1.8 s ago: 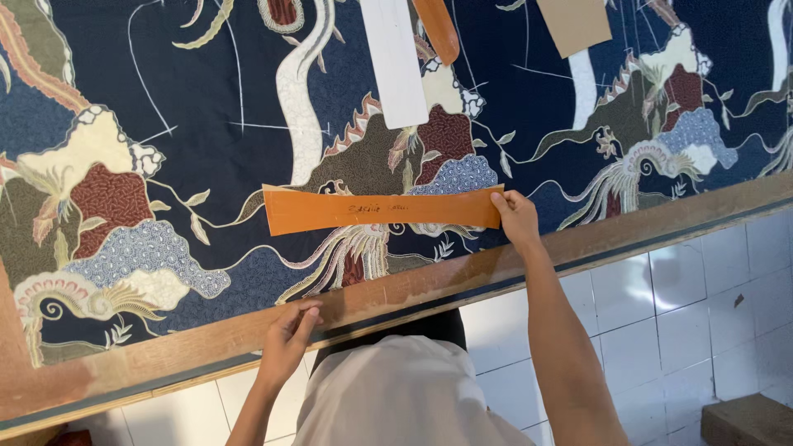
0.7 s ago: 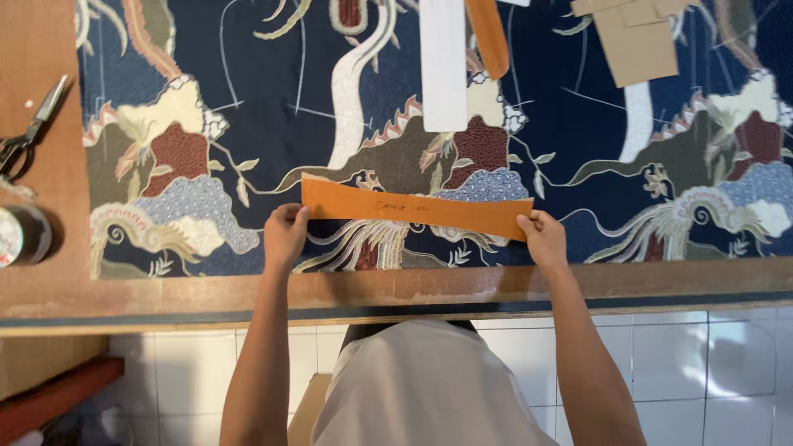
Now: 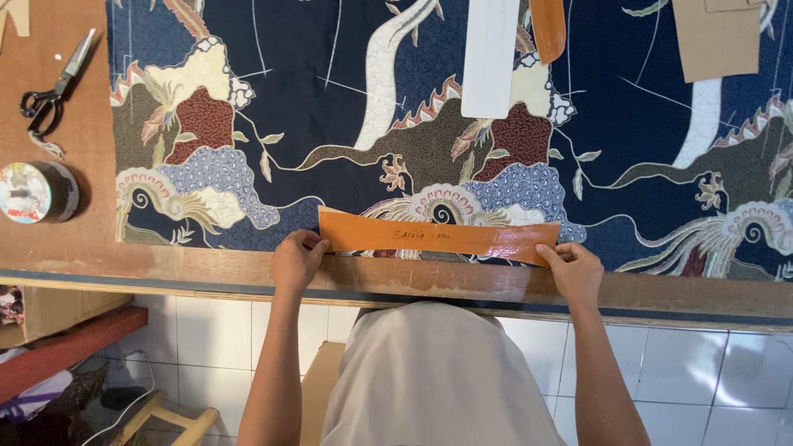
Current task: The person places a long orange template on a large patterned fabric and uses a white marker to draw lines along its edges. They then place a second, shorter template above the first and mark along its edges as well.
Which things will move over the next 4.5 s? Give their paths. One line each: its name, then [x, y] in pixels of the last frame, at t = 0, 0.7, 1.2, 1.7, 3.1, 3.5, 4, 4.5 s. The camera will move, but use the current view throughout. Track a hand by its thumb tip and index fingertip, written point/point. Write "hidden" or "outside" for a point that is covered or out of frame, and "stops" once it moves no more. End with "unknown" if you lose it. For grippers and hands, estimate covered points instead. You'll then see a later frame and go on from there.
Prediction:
orange collar template with handwriting: [436, 237] [422, 275] [432, 260] [427, 231] [426, 230] [428, 238] [432, 233] [433, 230]
left hand: [325, 242]/[318, 241] [311, 260]/[317, 251] [314, 257]/[318, 250] [317, 233]/[309, 231] [316, 240]/[310, 237] [316, 245]/[316, 241] [317, 236]/[313, 234] [319, 223]/[313, 222]
right hand: [541, 247]/[553, 251] [541, 272]/[539, 267] [543, 268]/[540, 263] [531, 247]/[540, 248] [535, 251]/[545, 251] [542, 263]/[548, 263] [541, 255]/[547, 256] [538, 239]/[548, 245]

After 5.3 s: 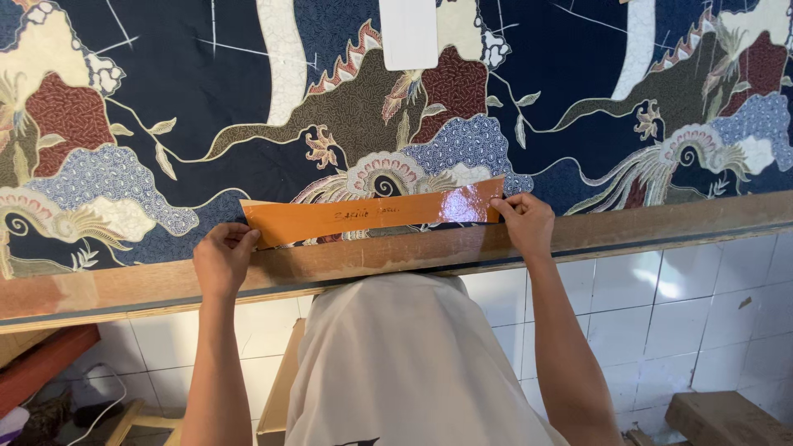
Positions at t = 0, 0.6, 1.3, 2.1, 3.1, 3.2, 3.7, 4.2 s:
orange collar template with handwriting: [375, 213] [380, 215] [382, 215] [387, 217] [385, 215] [381, 222] [397, 221] [403, 220]
left hand: [255, 232]/[246, 230] [258, 234]/[249, 233] [262, 235]/[253, 235] [264, 245]/[254, 245] unknown
right hand: [495, 201]/[504, 207] [497, 203]/[506, 209] [499, 204]/[510, 207] [498, 202]/[507, 203] [490, 199]/[498, 198] [490, 201]/[500, 193] [531, 219]/[533, 222] [532, 211]/[537, 210]

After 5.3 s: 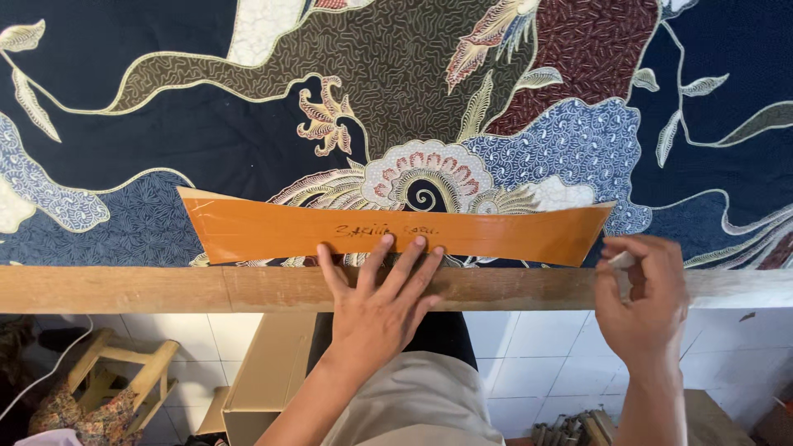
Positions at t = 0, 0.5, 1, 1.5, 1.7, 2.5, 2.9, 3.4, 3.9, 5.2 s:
orange collar template with handwriting: [396, 233] [407, 230] [407, 230] [408, 229] [411, 225] [424, 227] [426, 230] [410, 234] [408, 237] [414, 248]
white tailor's chalk: [619, 259] [509, 267] [496, 243] hidden hidden hidden hidden hidden hidden hidden
left hand: [437, 298]/[435, 249] [448, 299]/[450, 245] [445, 293]/[451, 244] [441, 291]/[438, 246] [436, 291]/[431, 246] [427, 298]/[438, 244] [429, 302]/[436, 248] [449, 289]/[452, 243] [551, 308]/[552, 268] [543, 293]/[576, 266]
right hand: [598, 259]/[607, 238] [527, 256]/[527, 239] [492, 250]/[494, 228] [416, 228]/[400, 198] [364, 223]/[345, 194] [169, 196]/[155, 191] [235, 201]/[220, 191] [550, 231]/[538, 214] [580, 247]/[574, 223] [620, 334]/[623, 318]

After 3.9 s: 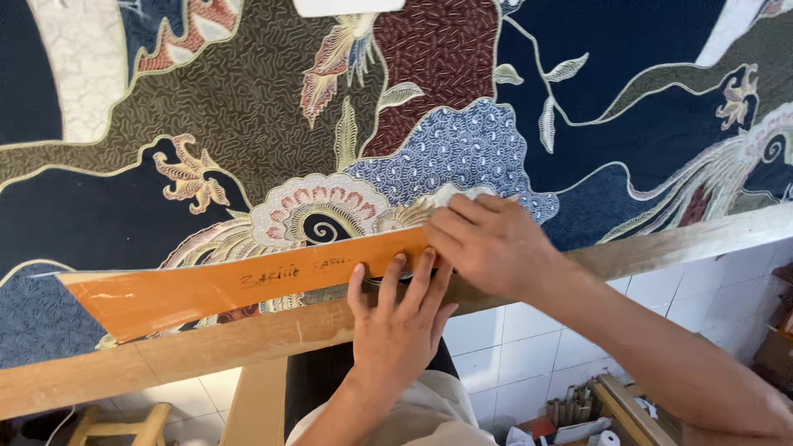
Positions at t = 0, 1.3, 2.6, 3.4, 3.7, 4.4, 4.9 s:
orange collar template with handwriting: [304, 269] [298, 280] [314, 276] [342, 260] stops
white tailor's chalk: hidden hidden [381, 294] [368, 306] [289, 314] [159, 317] [62, 320]
left hand: [450, 305]/[441, 267] [438, 293]/[456, 261] [298, 311]/[316, 281] [167, 356]/[206, 302] [98, 356]/[177, 305] [100, 336]/[152, 317] [252, 357]/[245, 313]
right hand: [451, 244]/[438, 223] [515, 314]/[513, 299] [399, 312]/[385, 295] [397, 306]/[383, 303] [305, 311]/[296, 308] [86, 386]/[55, 382] [72, 328]/[61, 302]

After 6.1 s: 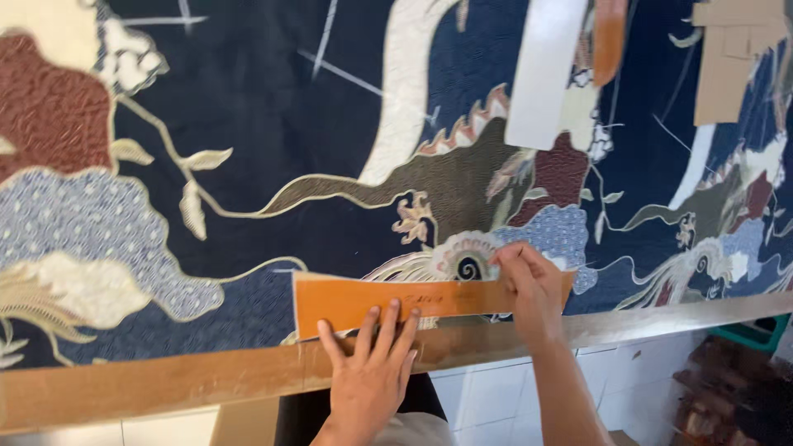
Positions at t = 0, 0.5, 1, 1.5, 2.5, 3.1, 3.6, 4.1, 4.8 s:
narrow orange template with rounded ends: [607, 37] [688, 10] outside [657, 146] [542, 209] [499, 232] [499, 239] [478, 249] [484, 244]
white tailor's chalk: hidden hidden hidden hidden [671, 227] [641, 239] hidden hidden hidden
white card pattern strips: [545, 72] [545, 72] [595, 51] [659, 100] stops
left hand: [412, 353]/[410, 313] [467, 307]/[453, 279] [666, 101]/[634, 93] [602, 225]/[592, 202] [364, 202]/[353, 184] [314, 230]/[295, 221] [326, 234]/[311, 223] [337, 228]/[319, 214] [286, 260]/[262, 252]
right hand: [504, 251]/[497, 260] [653, 39]/[685, 42] [790, 116]/[778, 107] [568, 283]/[551, 273] [637, 212]/[642, 205] [601, 233]/[610, 233] [591, 250]/[600, 250] [574, 252]/[569, 258] [603, 243]/[614, 242]

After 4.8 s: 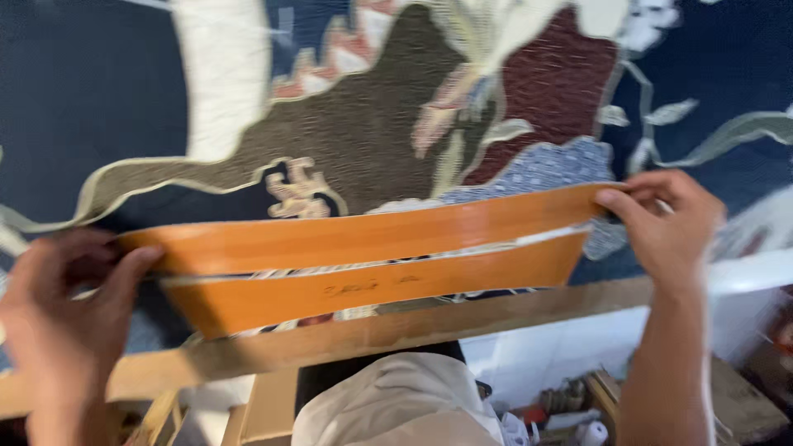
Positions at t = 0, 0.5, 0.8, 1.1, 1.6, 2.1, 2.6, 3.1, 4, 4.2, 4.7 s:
narrow orange template with rounded ends: [378, 235] [370, 242] [377, 243] [379, 243] [390, 245] [399, 241] [386, 244] [395, 240] [370, 239] [365, 236] [393, 231]
white tailor's chalk: hidden [675, 219] [679, 222] [679, 220] [682, 225] [670, 222] [659, 220] [536, 248] [328, 225] [276, 229] hidden
left hand: [145, 264]/[109, 261] [133, 259]/[125, 270] [141, 261]/[125, 264] [142, 270]/[119, 264] [167, 262]/[137, 265] [148, 256]/[105, 254] [160, 269]/[147, 250] [395, 298]/[392, 258] [401, 305]/[393, 259] [402, 308]/[398, 261] [405, 304]/[404, 254]
right hand: [608, 198]/[626, 197] [614, 202]/[630, 201] [617, 204]/[633, 204] [617, 201]/[635, 198] [619, 205]/[641, 196] [600, 206]/[605, 214] [609, 206]/[641, 197] [538, 253]/[543, 238] [354, 237]/[336, 223] [294, 233]/[277, 229] [120, 241]/[101, 241]

